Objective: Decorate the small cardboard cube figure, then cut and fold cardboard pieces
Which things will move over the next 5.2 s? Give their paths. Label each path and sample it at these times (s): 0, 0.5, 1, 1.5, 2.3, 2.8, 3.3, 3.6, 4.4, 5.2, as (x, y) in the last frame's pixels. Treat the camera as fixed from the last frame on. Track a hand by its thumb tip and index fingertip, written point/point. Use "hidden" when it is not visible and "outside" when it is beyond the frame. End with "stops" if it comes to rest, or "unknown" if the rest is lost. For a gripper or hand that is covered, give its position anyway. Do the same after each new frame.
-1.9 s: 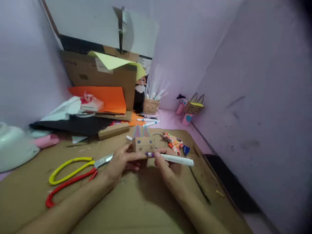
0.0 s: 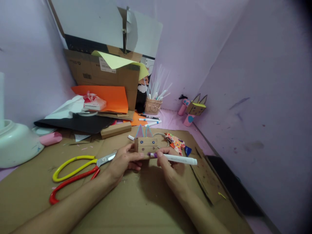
white marker with purple tip: (175, 158) (176, 157) (176, 158) (175, 158) (187, 153) (180, 154) (179, 154) (179, 154) (179, 154) (182, 159)
right hand: (158, 152)/(156, 156) (160, 150)/(158, 155) (160, 152)/(157, 156) (159, 152)/(157, 156) (171, 145)/(169, 150) (164, 147)/(162, 152) (163, 147)/(161, 151) (164, 147)/(162, 152) (163, 146)/(161, 151) (165, 149)/(163, 152)

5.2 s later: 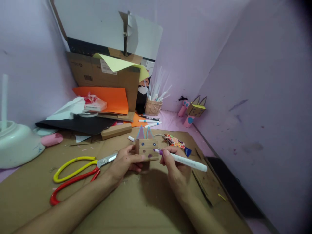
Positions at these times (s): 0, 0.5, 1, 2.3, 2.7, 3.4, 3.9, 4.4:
white marker with purple tip: (182, 160) (182, 155) (179, 156) (179, 156) (180, 156) (175, 159) (173, 160) (172, 159)
right hand: (165, 151)/(163, 153) (166, 148)/(163, 153) (163, 148)/(161, 152) (164, 149)/(161, 153) (164, 148)/(162, 153) (159, 152)/(156, 154) stops

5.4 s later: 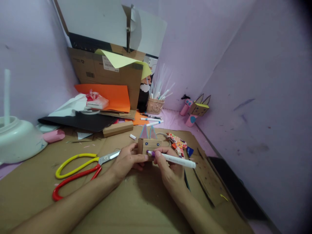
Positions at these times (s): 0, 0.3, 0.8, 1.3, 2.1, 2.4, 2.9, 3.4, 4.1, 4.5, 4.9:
small cardboard cube figure with ears: (150, 147) (150, 147) (150, 147) (150, 146) (150, 147) (148, 145) (123, 129) (141, 151) (143, 152) (145, 151) (145, 147)
white marker with purple tip: (173, 159) (173, 159) (174, 158) (176, 159) (173, 160) (191, 153) (211, 150) (191, 147) (175, 158) stops
left hand: (149, 157)/(146, 147) (149, 156)/(146, 148) (149, 156)/(146, 148) (150, 155)/(146, 147) (149, 156)/(147, 147) (147, 153)/(145, 145) (128, 137)/(123, 129) (138, 147)/(138, 150) (142, 151)/(139, 145) (143, 153)/(142, 147) (143, 153)/(142, 144)
right hand: (157, 151)/(153, 154) (157, 152)/(154, 155) (158, 150)/(156, 153) (160, 151)/(156, 153) (157, 152)/(154, 154) (176, 143)/(172, 145) (197, 134)/(198, 129) (176, 138)/(181, 133) (160, 152)/(161, 144) (160, 152)/(162, 144) (163, 148)/(163, 141)

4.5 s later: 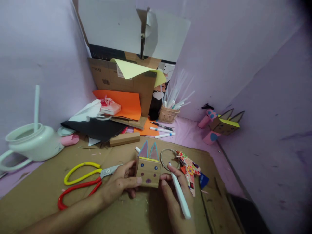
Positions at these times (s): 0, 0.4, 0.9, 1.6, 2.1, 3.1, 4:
small cardboard cube figure with ears: (149, 170) (149, 166) (167, 199) (152, 185) stops
white marker with purple tip: (179, 192) (178, 190) (206, 192) (216, 193) (219, 188) outside outside
small white marker cap: (138, 150) (138, 150) (138, 150) (138, 150) (139, 159) (143, 202) (143, 219)
left hand: (143, 180)/(145, 166) (144, 179)/(145, 163) (149, 233)/(157, 189) (130, 159)/(138, 145) (139, 153)/(140, 157) (150, 231)/(150, 204) (140, 233)/outside
right hand: (163, 180)/(168, 168) (167, 178)/(169, 166) (189, 177)/(193, 167) (200, 178)/(203, 168) (209, 179)/(200, 168) outside/(179, 232) outside

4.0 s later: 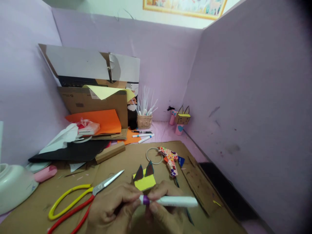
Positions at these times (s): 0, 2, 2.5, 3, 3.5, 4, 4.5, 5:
small cardboard cube figure with ears: (144, 181) (145, 186) (147, 187) (148, 189) (152, 189) (150, 188) (129, 165) (135, 168)
white marker with purple tip: (171, 201) (149, 138) hidden hidden hidden hidden hidden hidden
thin metal ring: (155, 156) (147, 149) (144, 135) (136, 147) (121, 132) (70, 133) stops
colorful patterned glue gun: (169, 158) (169, 158) (169, 158) (169, 158) (169, 158) (169, 158) (152, 147) (158, 145)
left hand: (138, 201)/(144, 204) (138, 194)/(141, 183) (136, 194)/(139, 180) (135, 198)/(140, 183) (134, 206)/(140, 182) (134, 201)/(141, 180) (133, 178)/(127, 165) (135, 178)/(135, 169)
right hand: (151, 207)/(150, 203) (148, 153)/(146, 153) (145, 130)/(149, 134) (142, 149)/(138, 149) (125, 132)/(125, 134) (100, 122)/(93, 117) (151, 160)/(158, 152) (160, 153)/(161, 151)

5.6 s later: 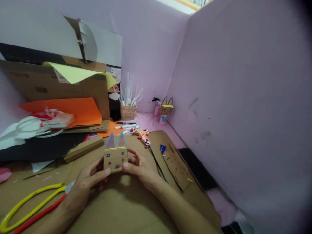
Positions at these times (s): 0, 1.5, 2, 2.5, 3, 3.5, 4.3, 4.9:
black pen: (126, 123) (126, 123) (126, 123) (120, 121) (148, 151) (139, 176) (141, 151) (134, 163)
right hand: (123, 164)/(127, 149) (139, 126)/(137, 126) (125, 122)/(126, 121) (122, 122)/(124, 121) (142, 146)/(139, 133) (136, 175)/(124, 163) (138, 155)/(137, 148) (123, 169)/(121, 175)

